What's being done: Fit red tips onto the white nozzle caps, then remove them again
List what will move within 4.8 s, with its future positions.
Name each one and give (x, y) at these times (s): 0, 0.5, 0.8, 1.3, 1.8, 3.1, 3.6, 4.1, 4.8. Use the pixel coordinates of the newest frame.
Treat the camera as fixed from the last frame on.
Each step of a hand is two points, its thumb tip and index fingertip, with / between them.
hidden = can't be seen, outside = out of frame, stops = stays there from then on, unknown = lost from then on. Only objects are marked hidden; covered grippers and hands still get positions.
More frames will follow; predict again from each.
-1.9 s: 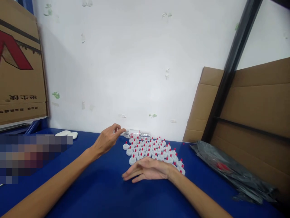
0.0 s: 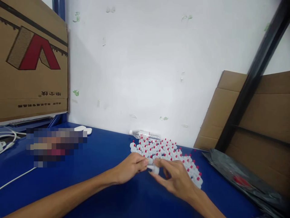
white nozzle cap: (154, 168) (162, 164) (156, 173) (153, 182) stops
white nozzle cap: hidden (151, 161) (151, 161) (151, 161) (153, 161) (157, 158) (159, 166) (158, 169) (157, 172)
left hand: (149, 158)/(138, 169) (141, 166)/(142, 169) (142, 179)/(139, 175) (146, 164)/(142, 168) (143, 160)/(145, 158) (146, 148)/(135, 158) (141, 172)/(128, 179) (138, 177)/(130, 179) (142, 161)/(146, 156)
right hand: (155, 173)/(156, 167) (159, 167)/(158, 164) (154, 173)/(154, 172) (159, 163)/(150, 161) (156, 164)/(150, 158) (164, 161)/(157, 160) (158, 168)/(154, 163) (158, 171)/(153, 164) (159, 166)/(155, 165)

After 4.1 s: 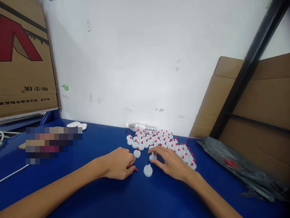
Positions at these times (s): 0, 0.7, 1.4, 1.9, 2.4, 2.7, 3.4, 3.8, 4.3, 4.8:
white nozzle cap: (137, 154) (137, 154) (148, 157) (153, 150) (161, 151) (157, 160) stops
white nozzle cap: hidden hidden hidden hidden (152, 149) (152, 149) (154, 154) (149, 159) (156, 146) (147, 154)
small red tip: (138, 149) (139, 150) (142, 152) (136, 155) (132, 157) (134, 164) hidden hidden hidden (130, 166)
small red tip: hidden hidden hidden hidden hidden hidden (148, 148) (144, 155) hidden hidden
left hand: (133, 167)/(126, 170) (138, 152)/(141, 147) (145, 154)/(142, 155) (142, 144)/(134, 156) (137, 158)/(134, 162) (139, 157)/(133, 162) (144, 154)/(142, 151) (144, 158)/(142, 161) (138, 149)/(133, 155) (136, 150)/(137, 150)
right hand: (153, 161)/(148, 154) (154, 156)/(150, 155) (145, 161)/(143, 156) (153, 154)/(149, 148) (158, 152)/(158, 152) (157, 150)/(155, 152) (151, 157)/(151, 153) (146, 165)/(148, 162) (157, 149)/(153, 145) (158, 146)/(153, 150)

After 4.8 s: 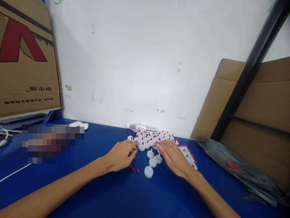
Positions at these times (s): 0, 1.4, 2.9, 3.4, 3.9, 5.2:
white nozzle cap: (156, 146) (155, 149) (154, 156) stops
white nozzle cap: (142, 148) (142, 148) (142, 150) (144, 150) (150, 157) (161, 151)
left hand: (137, 150)/(138, 150) (143, 143)/(135, 155) (141, 149)/(145, 147) (144, 147)/(143, 147) (145, 157)/(143, 161) (138, 155)/(135, 159)
right hand: (159, 147)/(154, 151) (156, 152)/(151, 145) (158, 148)/(156, 153) (157, 150)/(153, 144) (148, 162)/(146, 155) (162, 148)/(163, 149)

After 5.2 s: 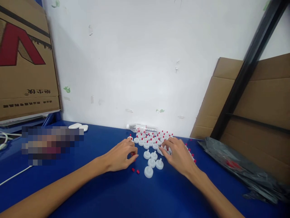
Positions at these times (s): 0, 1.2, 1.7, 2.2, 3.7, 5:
white nozzle cap: (161, 151) (163, 169) stops
white nozzle cap: hidden (145, 148) (150, 156) (166, 145) (159, 152) (160, 161)
left hand: (138, 156)/(135, 159) (143, 151)/(139, 150) (145, 151)/(140, 160) (138, 138)/(131, 150) (142, 157)/(143, 158) (133, 140)/(132, 141)
right hand: (162, 148)/(163, 149) (149, 165)/(148, 145) (147, 161)/(146, 152) (164, 144)/(162, 139) (160, 150)/(158, 149) (161, 146)/(156, 145)

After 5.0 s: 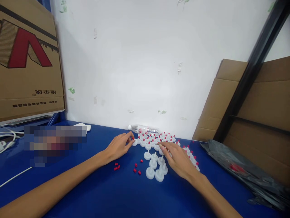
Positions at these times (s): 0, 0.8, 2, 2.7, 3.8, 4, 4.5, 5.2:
white nozzle cap: (135, 142) (160, 145) (158, 155) (157, 157) stops
white nozzle cap: hidden hidden hidden (163, 151) (152, 160) (151, 155) (166, 149) (161, 155)
left hand: (135, 141)/(134, 141) (139, 138)/(134, 151) (148, 164)/(148, 166) (142, 169)/(142, 171) (148, 157)/(141, 164) (148, 152)/(139, 161) (137, 141)/(132, 151) (139, 155)/(142, 155)
right hand: (162, 147)/(158, 146) (160, 148)/(156, 141) (160, 150)/(158, 153) (162, 150)/(160, 148) (149, 164)/(147, 158) (149, 161)/(146, 160) (166, 144)/(162, 143) (165, 146)/(163, 151)

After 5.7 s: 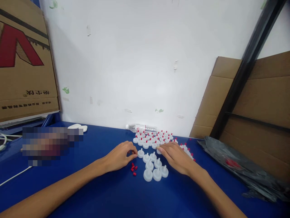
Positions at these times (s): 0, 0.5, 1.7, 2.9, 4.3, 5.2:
white nozzle cap: hidden (168, 152) (149, 159) (163, 158) stops
white nozzle cap: hidden hidden hidden (168, 149) (165, 143) (165, 151)
small red tip: hidden (168, 149) (143, 156) (133, 159) stops
left hand: (138, 155)/(138, 156) (138, 155)/(137, 158) (145, 159)/(141, 162) (134, 148)/(136, 149) (135, 143)/(131, 152) (133, 155)/(131, 158)
right hand: (160, 148)/(160, 157) (164, 154)/(166, 149) (147, 167)/(146, 155) (162, 145)/(165, 150) (164, 143)/(162, 142) (166, 143)/(171, 154)

